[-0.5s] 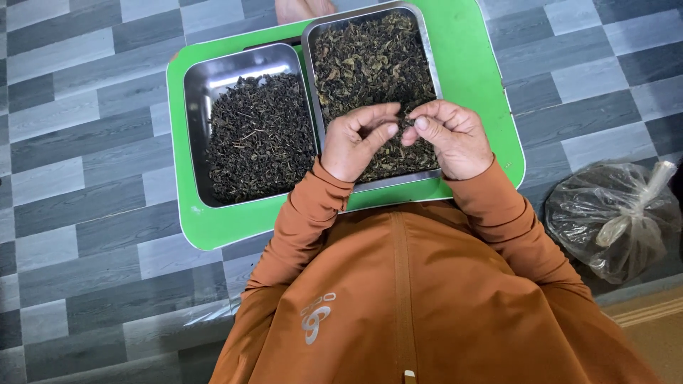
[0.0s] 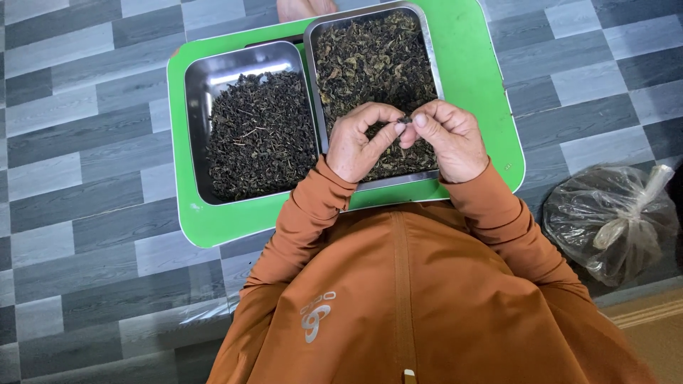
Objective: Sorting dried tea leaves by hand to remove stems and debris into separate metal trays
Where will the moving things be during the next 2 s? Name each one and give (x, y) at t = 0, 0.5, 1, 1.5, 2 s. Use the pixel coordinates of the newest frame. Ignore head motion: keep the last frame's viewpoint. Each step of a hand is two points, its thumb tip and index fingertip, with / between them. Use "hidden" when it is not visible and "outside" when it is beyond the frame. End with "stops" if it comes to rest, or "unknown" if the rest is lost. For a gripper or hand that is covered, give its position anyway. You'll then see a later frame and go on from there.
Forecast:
small dark dried tea leaf piece: (407, 119) (290, 112) hidden hidden hidden
left hand: (401, 125)/(401, 122) (283, 120)/(281, 117) (206, 119)/(206, 109) (319, 123)/(320, 113) (385, 148)/(394, 140)
right hand: (417, 117)/(413, 121) (442, 115)/(444, 112) (435, 138)/(436, 132) (411, 142)/(410, 131) (425, 117)/(419, 110)

